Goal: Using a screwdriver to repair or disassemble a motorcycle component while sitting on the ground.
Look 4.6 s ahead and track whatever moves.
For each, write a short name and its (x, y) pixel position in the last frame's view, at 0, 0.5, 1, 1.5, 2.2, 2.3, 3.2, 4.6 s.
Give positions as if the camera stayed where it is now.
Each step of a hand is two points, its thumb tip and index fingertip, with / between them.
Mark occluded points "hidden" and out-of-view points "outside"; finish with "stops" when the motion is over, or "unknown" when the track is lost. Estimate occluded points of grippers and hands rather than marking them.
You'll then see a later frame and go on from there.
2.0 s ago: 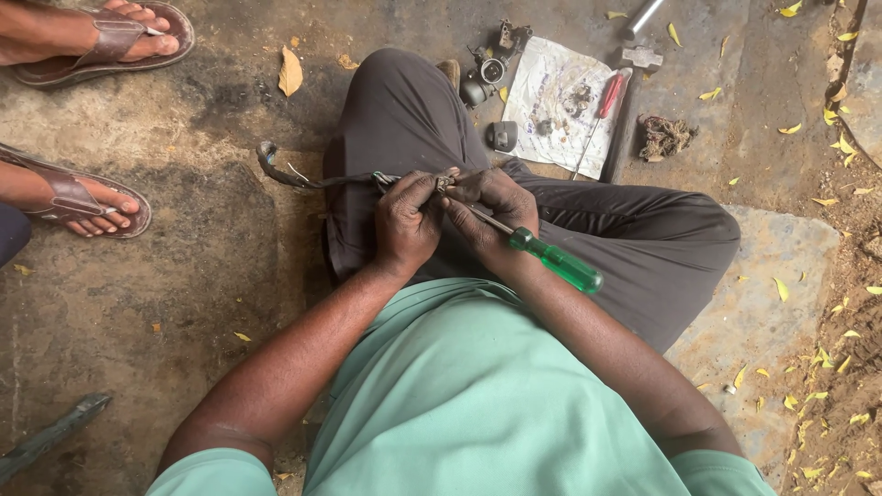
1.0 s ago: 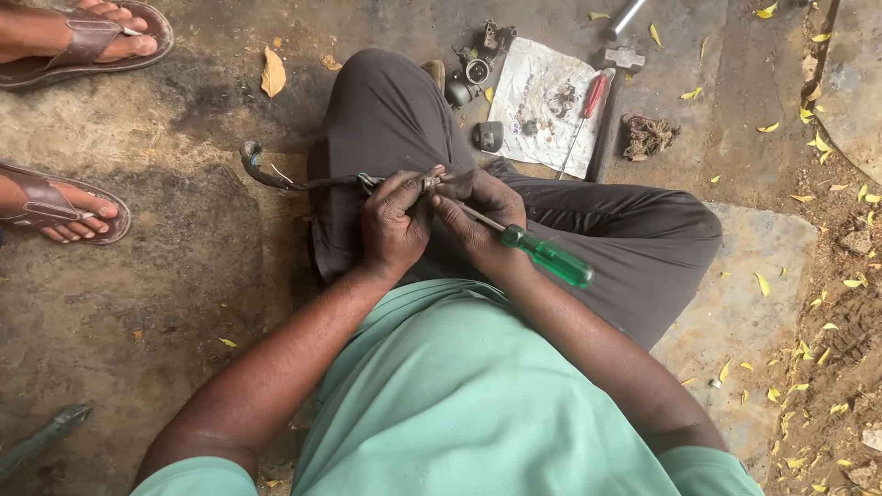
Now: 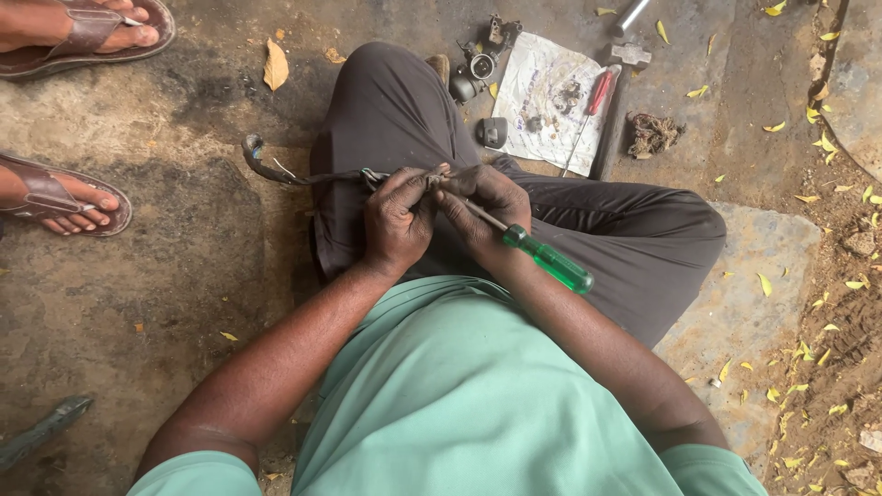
green-handled screwdriver: (514, 237) (522, 228) (519, 230) (523, 231) (534, 226) (530, 225) (533, 179) (527, 185)
left hand: (438, 185)/(444, 167) (438, 183)/(442, 165) (438, 184)/(443, 167) (442, 185)/(443, 169) (439, 182)/(437, 174) (438, 182)/(435, 178) (447, 187)/(438, 192) (445, 188)/(438, 193)
right hand: (438, 196)/(446, 193) (444, 194)/(455, 194) (440, 195)/(451, 197) (450, 191)/(452, 184) (464, 185)/(466, 167) (458, 188)/(460, 171) (446, 190)/(449, 183) (445, 193)/(447, 185)

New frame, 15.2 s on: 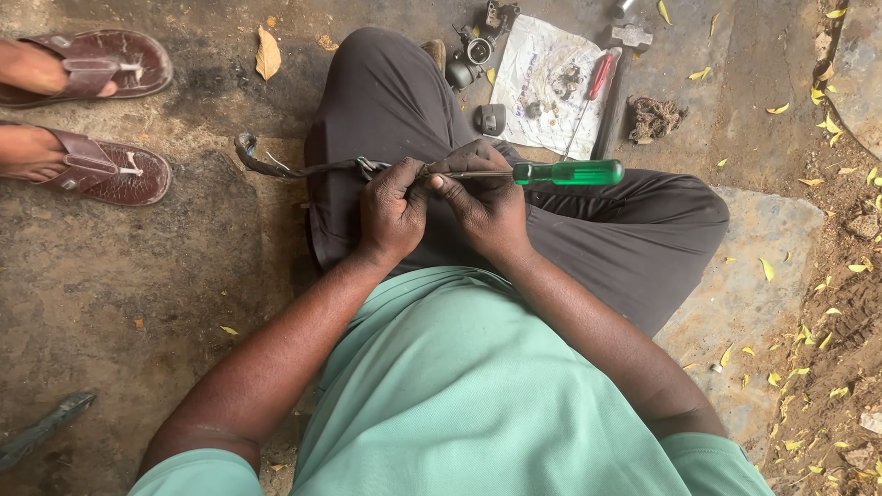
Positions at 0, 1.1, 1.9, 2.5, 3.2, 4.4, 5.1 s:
green-handled screwdriver: (522, 174) (522, 167) (550, 162) (542, 182) (531, 183) (530, 178) (531, 176)
right hand: (435, 179)/(436, 172) (434, 179)/(435, 177) (464, 161)/(460, 156) (459, 175)/(459, 169) (448, 175)/(449, 170) stops

